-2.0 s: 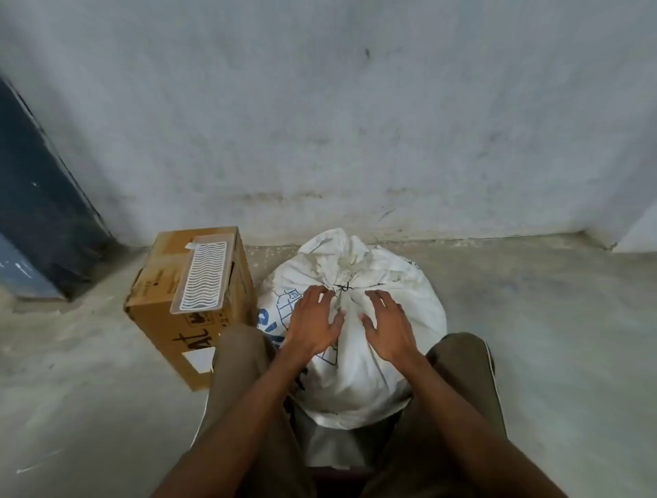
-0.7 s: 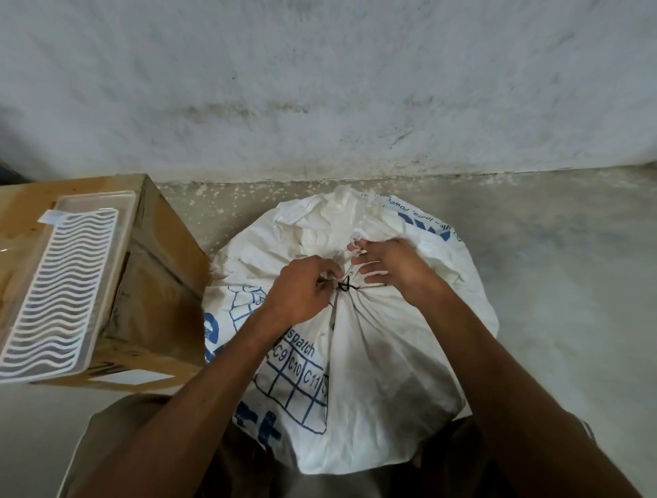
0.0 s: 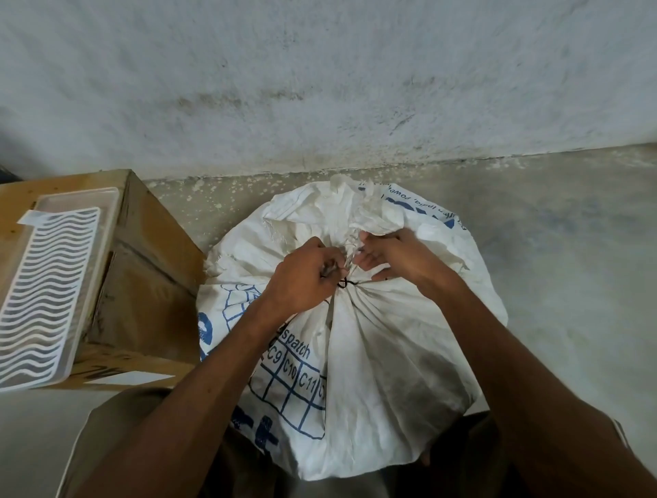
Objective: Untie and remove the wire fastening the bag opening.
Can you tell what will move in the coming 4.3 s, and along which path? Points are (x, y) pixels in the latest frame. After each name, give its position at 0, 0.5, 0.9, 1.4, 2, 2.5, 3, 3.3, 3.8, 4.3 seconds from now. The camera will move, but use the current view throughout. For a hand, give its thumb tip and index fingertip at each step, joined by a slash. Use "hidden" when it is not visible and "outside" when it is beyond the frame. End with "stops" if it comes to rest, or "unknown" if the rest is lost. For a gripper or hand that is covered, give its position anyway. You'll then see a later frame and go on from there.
left hand: (345, 270)/(345, 268) (342, 276)/(351, 269) (332, 269)/(338, 268) (334, 277)/(340, 274) (318, 279)/(319, 272) (323, 274)/(327, 272) (330, 276)/(328, 277) (317, 253)/(315, 256) (322, 272)/(329, 273) (332, 277)/(331, 276)
right hand: (360, 238)/(357, 254) (366, 283)/(350, 284) (367, 285)/(354, 284) (360, 287)/(350, 281) (357, 290)/(351, 282) (346, 288)/(341, 284) (351, 279)/(364, 290) (351, 273)/(364, 288) (340, 284)/(339, 285) (339, 285)/(344, 286)

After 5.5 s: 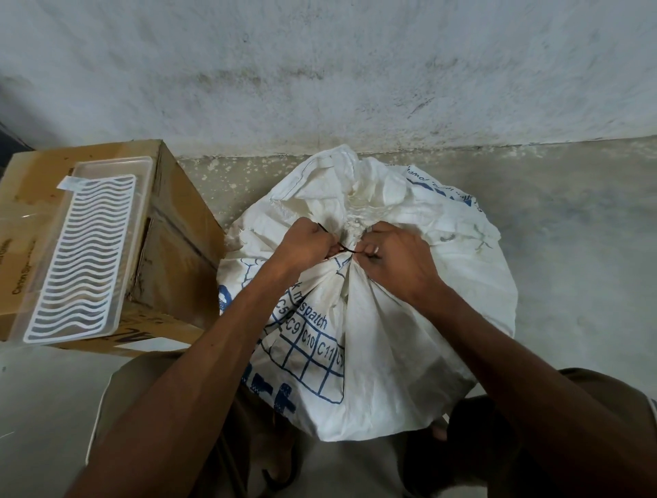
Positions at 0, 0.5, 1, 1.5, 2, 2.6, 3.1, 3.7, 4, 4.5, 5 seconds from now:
black wire tie: (347, 249) (347, 252) (349, 252) (351, 253) (352, 251) (355, 247) (356, 245) (356, 239) (365, 235) (363, 235) (368, 238)
left hand: (337, 241)/(330, 255) (331, 243)/(334, 245) (347, 258)/(344, 253) (348, 256)/(340, 257) (348, 258)/(344, 255) (348, 258)/(345, 254) (351, 252)/(344, 251) (349, 238)/(340, 244) (318, 228)/(324, 236) (354, 244)/(344, 219) (366, 262)/(353, 228)
right hand: (363, 254)/(363, 258) (360, 249)/(366, 254) (360, 255)/(370, 261) (359, 255)/(373, 263) (366, 253)/(376, 259) (367, 249)/(375, 256) (367, 246)/(375, 252) (366, 245)/(376, 248) (369, 242)/(374, 245) (367, 241)/(372, 245) (369, 244)/(369, 250)

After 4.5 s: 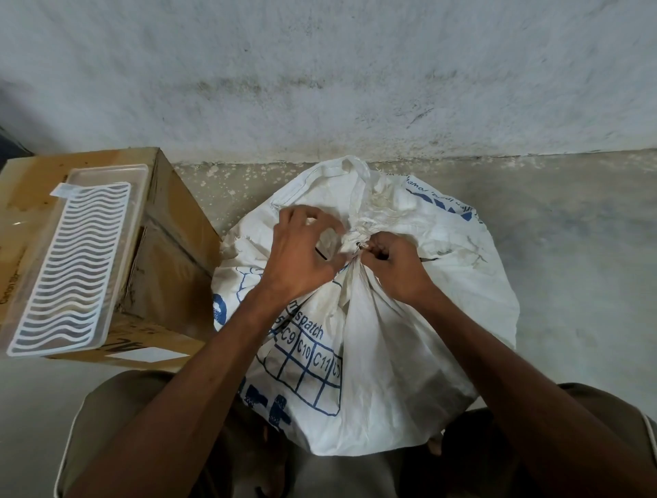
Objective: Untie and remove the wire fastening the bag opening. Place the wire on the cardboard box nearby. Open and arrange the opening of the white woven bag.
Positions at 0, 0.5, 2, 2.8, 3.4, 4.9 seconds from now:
black wire tie: (360, 246) (365, 249) (294, 371) (29, 244) (29, 257) (34, 273)
white woven bag with blue print: (362, 305) (365, 310) (364, 306) (364, 306) (364, 306) (364, 318)
left hand: (351, 256)/(341, 230) (363, 274)/(351, 239) (290, 421)/(293, 400) (18, 265)/(15, 264) (25, 257)/(21, 250) (347, 277)/(342, 254)
right hand: (364, 252)/(369, 256) (367, 256)/(366, 262) (313, 311)/(309, 331) (66, 218)/(62, 221) (91, 222)/(86, 222) (366, 282)/(373, 254)

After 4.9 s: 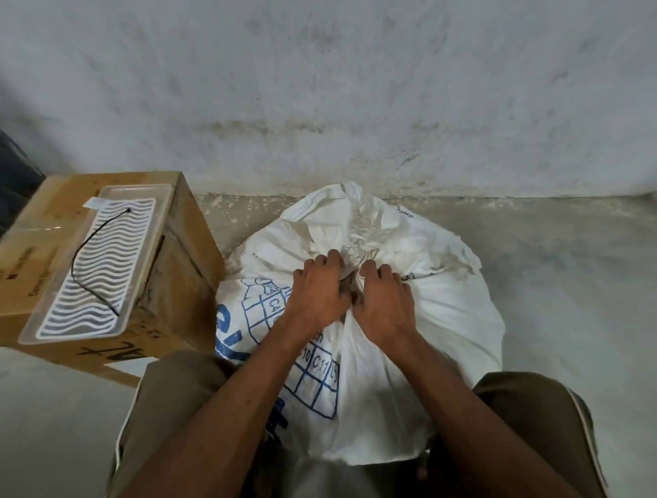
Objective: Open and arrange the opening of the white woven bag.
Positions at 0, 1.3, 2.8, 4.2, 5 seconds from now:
white woven bag with blue print: (357, 327) (379, 395) (395, 443) (407, 372) (410, 366)
left hand: (343, 286)/(338, 267) (381, 390)/(341, 329) (440, 411)/(471, 400) (411, 165)/(398, 167) (386, 135)/(363, 145)
right hand: (359, 292)/(366, 267) (409, 441)/(418, 430) (574, 343)/(552, 350) (550, 163)/(549, 31) (455, 142)/(447, 141)

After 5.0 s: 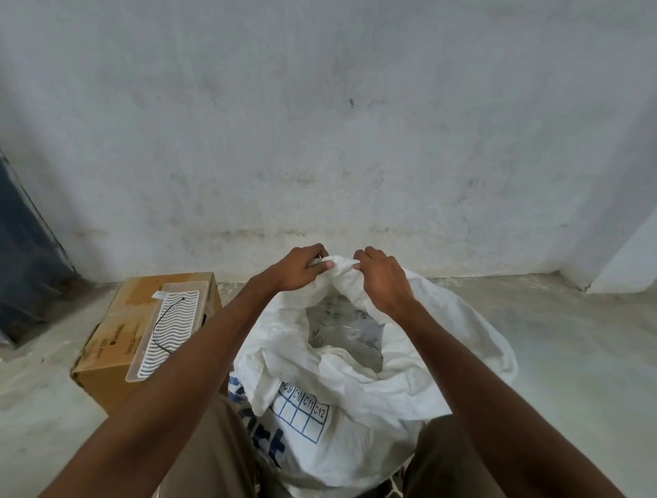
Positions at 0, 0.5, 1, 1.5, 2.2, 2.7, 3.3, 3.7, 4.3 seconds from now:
left hand: (332, 263)/(324, 266) (315, 254)/(314, 267) (325, 275)/(314, 277) (337, 284)/(338, 283) (342, 278)/(339, 288) (362, 281)/(359, 290) (375, 277)/(376, 285) (390, 275)/(388, 286) (408, 279)/(411, 281)
right hand: (362, 265)/(360, 264) (364, 254)/(365, 254) (367, 264)/(366, 274) (357, 271)/(358, 277) (364, 281)/(380, 292) (387, 282)/(392, 293) (394, 282)/(398, 294) (413, 274)/(418, 293) (427, 271)/(430, 291)

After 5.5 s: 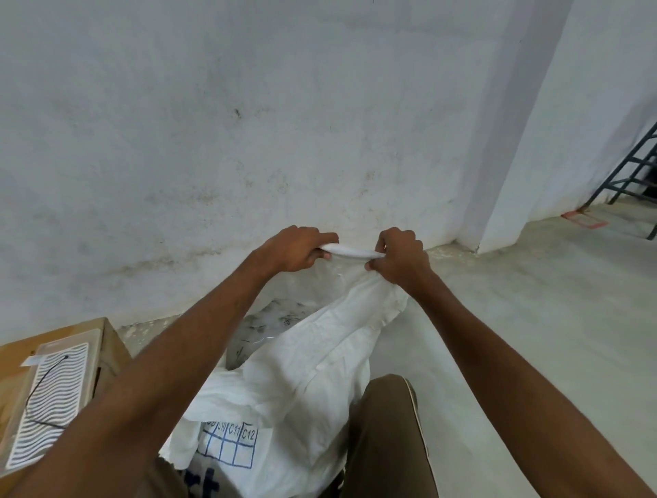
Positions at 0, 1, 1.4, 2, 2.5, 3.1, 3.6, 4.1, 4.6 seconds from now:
white woven bag with blue print: (284, 380) (287, 378) (279, 383) (270, 379) (255, 408) (254, 426) (253, 424) (255, 413) (245, 412)
left hand: (329, 251)/(330, 248) (346, 257)/(351, 252) (321, 254)/(315, 252) (329, 334)/(318, 298) (266, 307)/(265, 304) (265, 342)/(265, 313) (257, 344)/(263, 321) (205, 339)/(203, 328) (200, 337)/(202, 317)
right hand: (367, 265)/(382, 249) (373, 253)/(368, 268) (349, 279)/(361, 285) (368, 296)/(361, 289) (345, 303)/(379, 273) (325, 305)/(318, 321) (290, 342)/(289, 326) (322, 311)/(306, 286) (285, 328)/(282, 305)

